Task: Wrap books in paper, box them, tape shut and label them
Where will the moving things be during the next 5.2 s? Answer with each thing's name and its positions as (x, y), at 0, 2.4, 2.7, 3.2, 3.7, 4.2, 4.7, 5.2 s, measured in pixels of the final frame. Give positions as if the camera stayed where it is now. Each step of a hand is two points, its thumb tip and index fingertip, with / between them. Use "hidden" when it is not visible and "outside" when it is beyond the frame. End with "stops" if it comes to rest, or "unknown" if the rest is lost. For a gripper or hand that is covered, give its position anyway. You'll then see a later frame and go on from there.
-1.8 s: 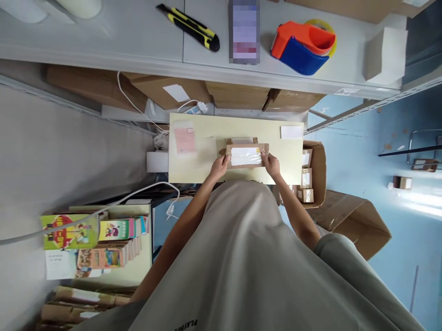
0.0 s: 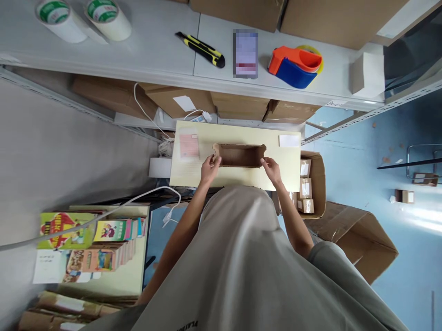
pink notebook in translucent wrap: (189, 145) (179, 140) (182, 133) (223, 142) (244, 150) (244, 158) (236, 155) (236, 155)
left hand: (219, 157)/(216, 156) (180, 150)/(183, 150) (175, 144)/(178, 146) (210, 141)/(209, 142) (230, 149)/(237, 147) (233, 157)/(238, 157) (220, 160)/(215, 147) (232, 165)/(229, 152)
right hand: (262, 158)/(262, 160) (185, 150)/(186, 150) (181, 143)/(192, 145) (238, 145)/(250, 133) (257, 146)/(252, 147) (255, 155)/(250, 155) (261, 153)/(262, 145) (250, 140)/(252, 139)

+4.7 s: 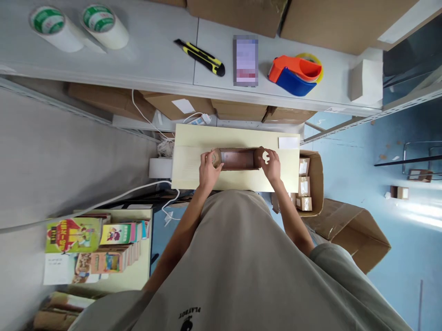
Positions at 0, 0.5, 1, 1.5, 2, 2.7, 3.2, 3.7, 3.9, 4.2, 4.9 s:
left hand: (221, 164)/(216, 151) (233, 169)/(230, 156) (230, 168)/(227, 159) (230, 164)/(224, 151) (228, 162)/(224, 150) (220, 159)/(222, 155) (219, 156)/(221, 155) (219, 155)/(218, 155) (217, 151)/(216, 151) (218, 153)/(216, 154) (232, 133)/(232, 129)
right hand: (261, 157)/(262, 149) (250, 144)/(252, 142) (259, 158)/(260, 153) (248, 161)/(256, 143) (249, 163)/(253, 152) (254, 157)/(253, 157) (255, 156)/(253, 157) (254, 156)/(253, 158) (256, 155)/(253, 154) (254, 155)/(252, 157) (267, 132)/(268, 124)

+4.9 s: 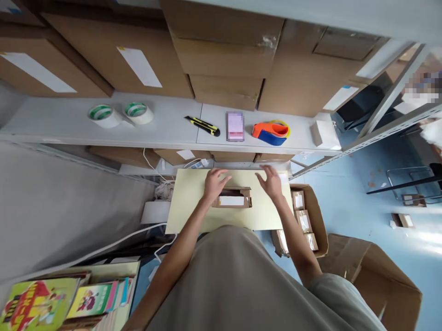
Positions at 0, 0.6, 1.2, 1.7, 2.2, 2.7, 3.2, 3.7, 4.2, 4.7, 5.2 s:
orange and blue tape dispenser: (271, 132) (267, 139) (223, 183) (209, 206) (208, 209) (199, 209) (195, 221) (177, 230) (189, 229) (180, 221) (183, 218)
left hand: (228, 176)/(227, 173) (244, 170)/(247, 169) (218, 202)/(219, 200) (195, 193)/(200, 196) (193, 201)/(202, 206) (165, 209)/(178, 211) (122, 237)/(143, 224) (140, 238)/(161, 231) (128, 242)/(145, 238) (135, 244)/(142, 243) (141, 240)/(156, 238)
right hand: (257, 173)/(257, 166) (261, 149)/(271, 139) (216, 194)/(224, 190) (205, 219)/(217, 211) (204, 221)/(218, 213) (201, 228)/(200, 212) (199, 236)/(191, 223) (196, 238)/(193, 236) (193, 238)/(192, 240) (201, 233)/(200, 229) (200, 234)/(200, 226)

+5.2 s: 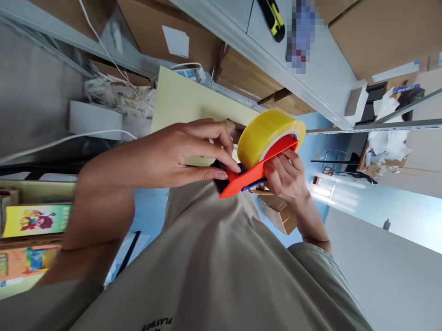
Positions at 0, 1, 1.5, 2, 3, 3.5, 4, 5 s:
orange and blue tape dispenser: (262, 154) (252, 167) (250, 175) (254, 172) (257, 168) (259, 170) (258, 166) (263, 154)
left hand: (230, 172)/(237, 172) (233, 180)/(227, 189) unknown
right hand: (255, 174)/(250, 165) (252, 179)/(244, 173) (255, 185)/(247, 182) (247, 189)/(248, 176) (253, 183)/(252, 176) (260, 181)/(253, 177) (261, 178)/(255, 171) (253, 157)/(273, 162)

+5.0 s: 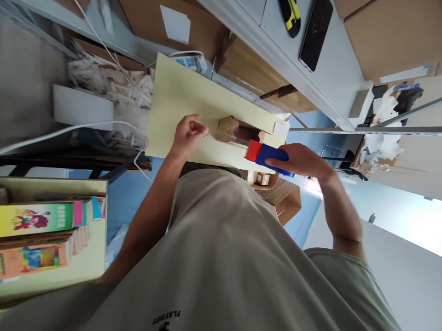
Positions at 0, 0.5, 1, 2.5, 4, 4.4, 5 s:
small cardboard box: (239, 133) (239, 133) (235, 132) (249, 141) (265, 146) stops
orange and blue tape dispenser: (269, 157) (260, 136) (260, 135) (266, 143) (273, 151) (273, 151) (345, 75)
left hand: (212, 132)/(206, 120) (217, 129)/(213, 122) (224, 130)/(218, 123) (239, 144)/(237, 133) (235, 135)/(231, 137) (234, 136)/(231, 133) (340, 100)/(356, 84)
right hand: (259, 160)/(279, 165) (247, 139)/(265, 141) (246, 137)/(264, 137) (259, 149)/(270, 147) (274, 154)/(275, 151) (268, 154)/(267, 154) (338, 86)/(342, 76)

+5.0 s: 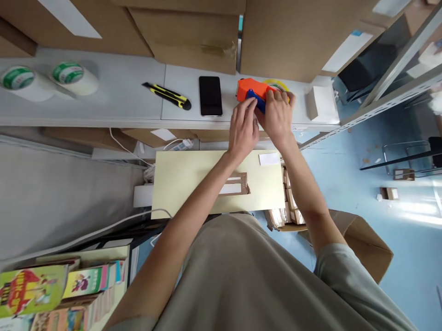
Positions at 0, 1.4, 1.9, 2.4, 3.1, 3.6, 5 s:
small cardboard box: (233, 185) (229, 184) (220, 171) (213, 174) stops
orange and blue tape dispenser: (261, 95) (257, 92) (257, 92) (257, 92) (254, 96) (244, 178) (248, 208)
left hand: (255, 118)/(261, 98) (217, 186)/(214, 186) (201, 183)/(202, 181) (194, 180)/(195, 171) (236, 151)/(240, 139) (236, 192)/(236, 190) (236, 201)/(232, 200)
right hand: (255, 107)/(263, 96) (239, 182)/(246, 178) (240, 182)/(238, 180) (240, 174)/(238, 166) (248, 103)/(257, 105) (240, 184)/(235, 180) (249, 214)/(255, 209)

